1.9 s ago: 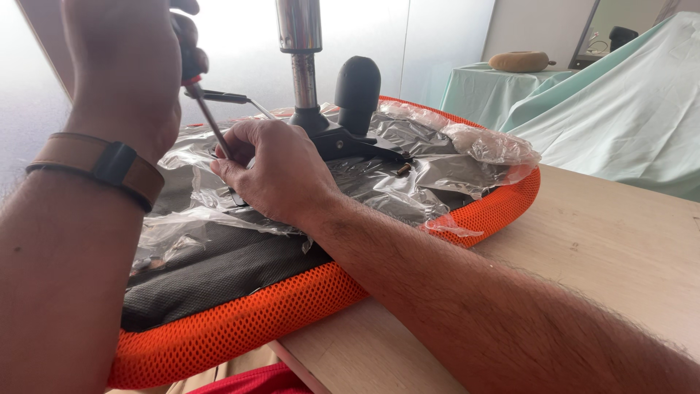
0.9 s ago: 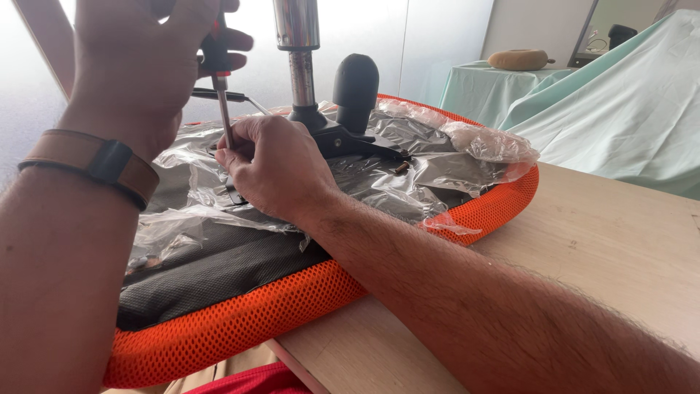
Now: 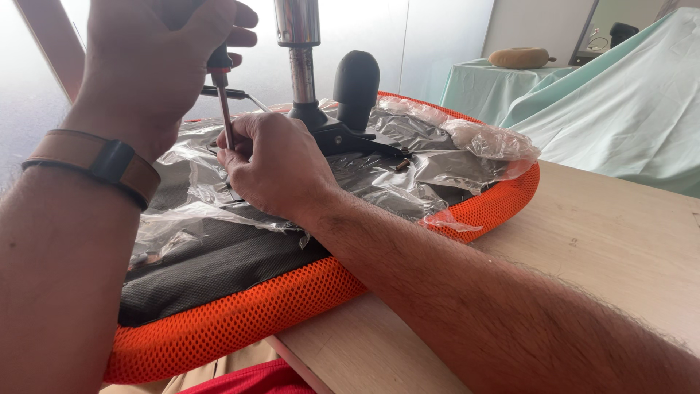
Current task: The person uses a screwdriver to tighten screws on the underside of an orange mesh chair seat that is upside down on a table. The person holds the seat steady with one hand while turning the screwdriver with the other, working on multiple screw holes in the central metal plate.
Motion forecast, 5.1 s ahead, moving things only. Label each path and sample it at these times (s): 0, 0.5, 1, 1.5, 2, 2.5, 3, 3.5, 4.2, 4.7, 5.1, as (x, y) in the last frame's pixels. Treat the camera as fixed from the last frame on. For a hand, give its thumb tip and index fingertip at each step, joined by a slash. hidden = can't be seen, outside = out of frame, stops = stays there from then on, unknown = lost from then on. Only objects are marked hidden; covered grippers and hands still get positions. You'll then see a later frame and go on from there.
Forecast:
black and red screwdriver: (219, 72) (222, 71) (212, 71) (220, 71) (212, 70) (210, 67) (211, 67) (192, 56) (197, 85) (204, 124) (189, 125)
left hand: (225, 9)/(235, 10) outside (225, 6)/(213, 13) outside/(227, 2) (217, 3)/(209, 16) (204, 9)/(205, 12) (213, 16)/(209, 16) (164, 0)/(171, 15) outside/(191, 0) (214, 16)/(217, 34) (189, 11)/(199, 31)
right hand: (221, 157)/(223, 145) (215, 158)/(222, 148) (218, 162)/(228, 150) (215, 159)/(222, 149) (218, 159)/(217, 142) (215, 157)/(216, 144) (211, 163)/(220, 148) (217, 169)/(223, 146) (195, 179)/(215, 168) (212, 258)/(231, 236) (191, 279)/(215, 255)

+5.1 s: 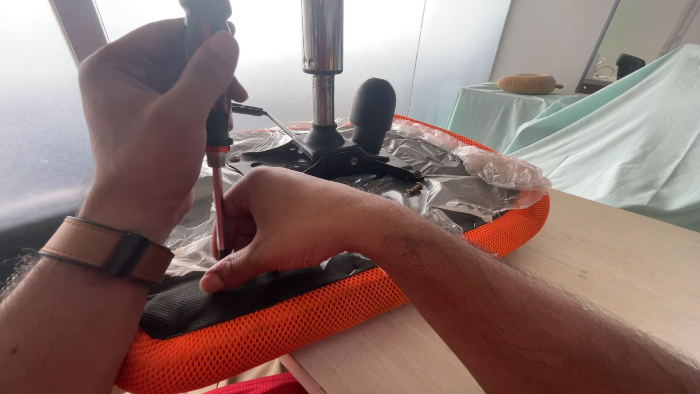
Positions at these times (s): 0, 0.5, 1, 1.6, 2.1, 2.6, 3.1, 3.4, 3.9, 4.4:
black and red screwdriver: (218, 142) (204, 146) (191, 148) (170, 143) (161, 141) (175, 144) (202, 130) (189, 128) (147, 124) (137, 119)
metal screw: hidden hidden hidden (263, 193) (262, 196) (261, 199) (262, 194) (234, 216) (163, 273) (148, 270)
left hand: (227, 39)/(233, 56) (213, 42)/(224, 52) (195, 41)/(204, 71) (145, 32)/(173, 47) (135, 30)/(159, 69) (169, 42)/(184, 80) (206, 38)/(214, 67) (175, 32)/(192, 77) (126, 19)/(149, 84) (109, 29)/(146, 89)
right hand: (210, 290)/(230, 266) (192, 298)/(214, 269) (168, 281)/(190, 256) (165, 271)/(190, 227) (186, 279)/(194, 243) (256, 226)/(269, 191) (255, 184)/(258, 184) (225, 227)/(227, 223) (158, 293)/(154, 280) (144, 293)/(131, 273)

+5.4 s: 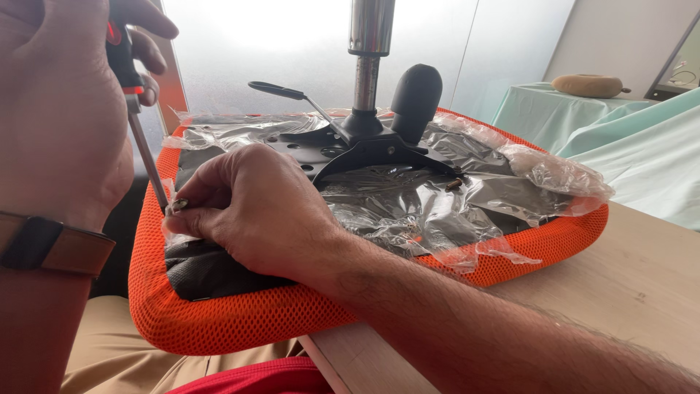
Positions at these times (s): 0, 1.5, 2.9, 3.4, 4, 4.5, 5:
black and red screwdriver: (130, 88) (161, 86) (165, 85) (160, 84) (168, 63) stops
orange mesh chair seat: (355, 205) (355, 205) (358, 208) (354, 206) (350, 189) (361, 193) (362, 190)
metal screw: (178, 206) (190, 204) (195, 211) (196, 214) (210, 182) (196, 194) (193, 185)
left hand: (89, 12)/(126, 55) outside/(160, 29) (145, 6)/(170, 43) (145, 1)/(173, 36) outside/(173, 31) outside/(174, 28) outside/(172, 25)
right hand: (174, 230)/(177, 208) (183, 226)/(189, 202) (188, 229)/(200, 212) (180, 227)/(192, 209) (186, 199)/(201, 196) (180, 210)/(196, 202) (176, 197)/(188, 183)

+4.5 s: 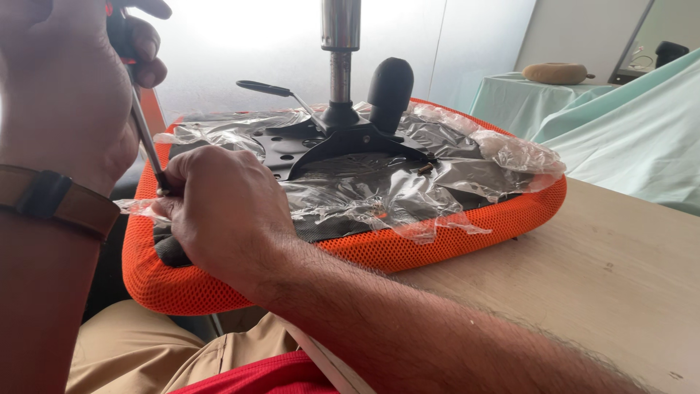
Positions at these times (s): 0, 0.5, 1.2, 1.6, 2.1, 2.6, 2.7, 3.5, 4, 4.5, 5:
black and red screwdriver: (129, 66) (130, 68) (117, 71) (112, 65) (128, 71) (115, 75) (111, 68) (115, 65) (120, 67) (113, 69) (103, 69)
left hand: outside/(130, 28) outside/(128, 24) outside/(103, 18) outside/(102, 12) outside/(125, 10) outside outside outside outside outside/(113, 5) outside/(90, 30)
right hand: (153, 210)/(170, 202) (150, 198)/(162, 184) (159, 202)/(165, 184) (157, 204)/(160, 173) (153, 202)/(160, 175) (157, 202)/(161, 180) (157, 203)/(159, 177) (168, 195)/(164, 174) (155, 209)/(157, 187) (161, 203)/(158, 183) (165, 206)/(161, 182)

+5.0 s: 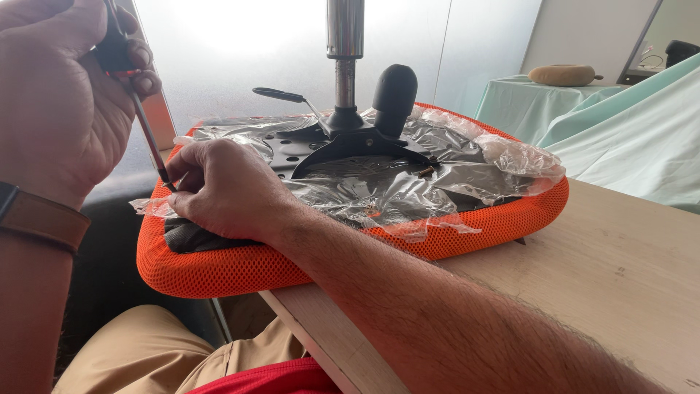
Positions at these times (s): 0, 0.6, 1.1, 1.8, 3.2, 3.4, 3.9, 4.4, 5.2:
black and red screwdriver: (122, 74) (141, 78) (147, 75) (147, 80) (144, 79) (142, 73) stops
left hand: (94, 7)/(113, 39) (106, 8)/(141, 34) (118, 1)/(150, 10) (138, 8)/(146, 3) (138, 3)/(145, 14) outside/(137, 4) outside/(142, 15) outside/(144, 19) (122, 11)/(143, 18)
right hand: (176, 204)/(172, 181) (165, 193)/(170, 183) (164, 201)/(165, 182) (165, 200)/(165, 181) (167, 202)/(170, 181) (164, 202)/(165, 174) (165, 199)/(165, 179) (162, 198)/(162, 179) (168, 196)/(167, 177)

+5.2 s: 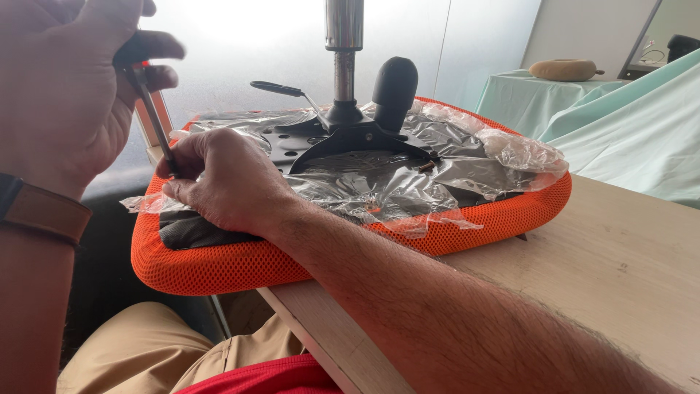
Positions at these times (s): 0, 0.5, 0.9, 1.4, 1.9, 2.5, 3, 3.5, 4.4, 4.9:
black and red screwdriver: (133, 68) (133, 65) (134, 65) (131, 82) (120, 68) (123, 67) stops
metal screw: (174, 177) (175, 179) (171, 181) (158, 181) (164, 181) (173, 182) (164, 186) (175, 183) (176, 181) (168, 182)
left hand: (114, 2)/(135, 10) outside/(134, 7) outside/(139, 11) (139, 17)/(139, 33) outside/(118, 17) outside outside outside/(122, 2) outside/(125, 2) outside/(129, 9)

